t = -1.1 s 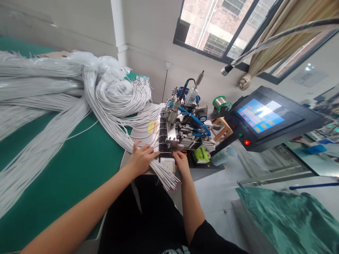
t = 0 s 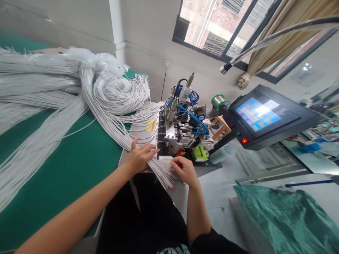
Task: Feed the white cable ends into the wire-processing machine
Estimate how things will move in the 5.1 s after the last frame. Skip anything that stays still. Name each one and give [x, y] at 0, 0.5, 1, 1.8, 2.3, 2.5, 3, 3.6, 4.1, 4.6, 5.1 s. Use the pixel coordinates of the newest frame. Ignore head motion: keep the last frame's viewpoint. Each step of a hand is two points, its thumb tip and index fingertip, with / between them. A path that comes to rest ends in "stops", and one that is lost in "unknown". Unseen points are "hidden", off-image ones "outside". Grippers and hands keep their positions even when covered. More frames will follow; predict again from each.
white cable: [164, 161] [164, 153] [163, 153] [164, 151] [163, 151] [163, 151] [163, 151] hidden hidden hidden hidden
right hand: [171, 163]/[171, 165] [172, 151]/[171, 154] [171, 148]/[169, 152] [172, 150]/[172, 153] [172, 150]/[173, 155] [171, 151]/[172, 155] [171, 151]/[172, 155] [177, 158]/[177, 162] [177, 157]/[176, 160] [175, 151]/[170, 151] [174, 152]/[172, 152]

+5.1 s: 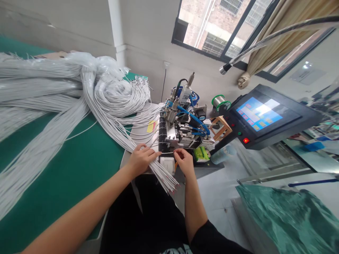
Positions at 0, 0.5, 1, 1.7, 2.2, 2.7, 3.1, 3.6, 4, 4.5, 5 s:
white cable: hidden hidden hidden hidden [166, 166] [166, 155] [165, 155] [165, 153] stops
right hand: [175, 153]/[174, 153] [174, 151]/[173, 155] [173, 152]/[173, 156] [175, 172]/[176, 175] [177, 169]/[176, 173] [179, 151]/[177, 153] [176, 151]/[173, 152] [177, 152]/[175, 151] [179, 151]/[175, 149] [175, 154]/[174, 154] [174, 152]/[173, 154]

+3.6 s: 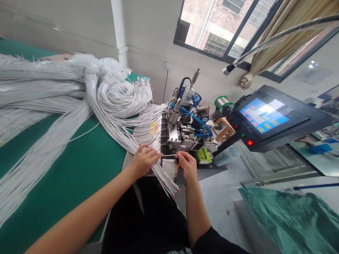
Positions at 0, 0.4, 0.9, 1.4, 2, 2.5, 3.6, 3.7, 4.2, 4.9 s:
right hand: [179, 154]/[177, 153] [181, 153]/[177, 151] [177, 156]/[176, 156] [176, 153]/[175, 156] [175, 153]/[175, 157] [175, 154]/[176, 157] [175, 153]/[176, 157] [175, 153]/[175, 157] [178, 154]/[178, 157] [169, 186]/[169, 183]

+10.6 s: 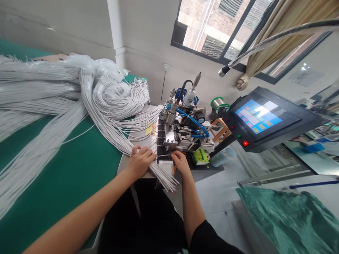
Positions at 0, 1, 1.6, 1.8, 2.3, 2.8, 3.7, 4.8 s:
white cable: hidden hidden [169, 176] [172, 173] [167, 164] [165, 155] [163, 156] hidden
left hand: [152, 155]/[154, 158] [150, 156]/[155, 155] [152, 161]/[159, 161] [157, 169]/[165, 169] [158, 167]/[163, 165] [151, 158]/[159, 157] [148, 159]/[157, 156] [152, 162]/[162, 159]
right hand: [171, 154]/[172, 158] [177, 160]/[177, 166] [179, 184]/[177, 187] [183, 175]/[182, 177] [177, 157]/[176, 161] [173, 154]/[172, 158] [171, 155]/[173, 159] [177, 174]/[176, 178]

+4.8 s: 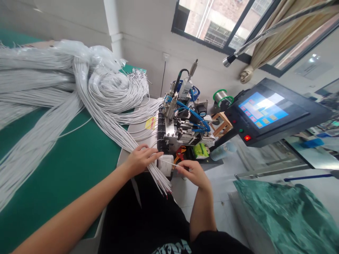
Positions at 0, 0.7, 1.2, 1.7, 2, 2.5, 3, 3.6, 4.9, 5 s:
white cable: [167, 162] [164, 155] [164, 154] [164, 154] [164, 154] [164, 150] [163, 148] [163, 149] hidden hidden
left hand: [152, 156]/[162, 153] [156, 158]/[155, 160] [155, 154]/[158, 155] [154, 154]/[158, 154] [154, 154]/[158, 154] [152, 152]/[159, 150] [149, 152]/[155, 150] [150, 153]/[157, 150] [154, 157]/[160, 155] [154, 157]/[161, 154]
right hand: [177, 168]/[176, 172] [179, 152]/[176, 151] [178, 153]/[175, 151] [178, 152]/[175, 150] [179, 152]/[175, 150] [174, 151]/[173, 152] [172, 149]/[173, 154] [172, 149]/[173, 154] [174, 164]/[173, 168] [176, 161]/[175, 163]

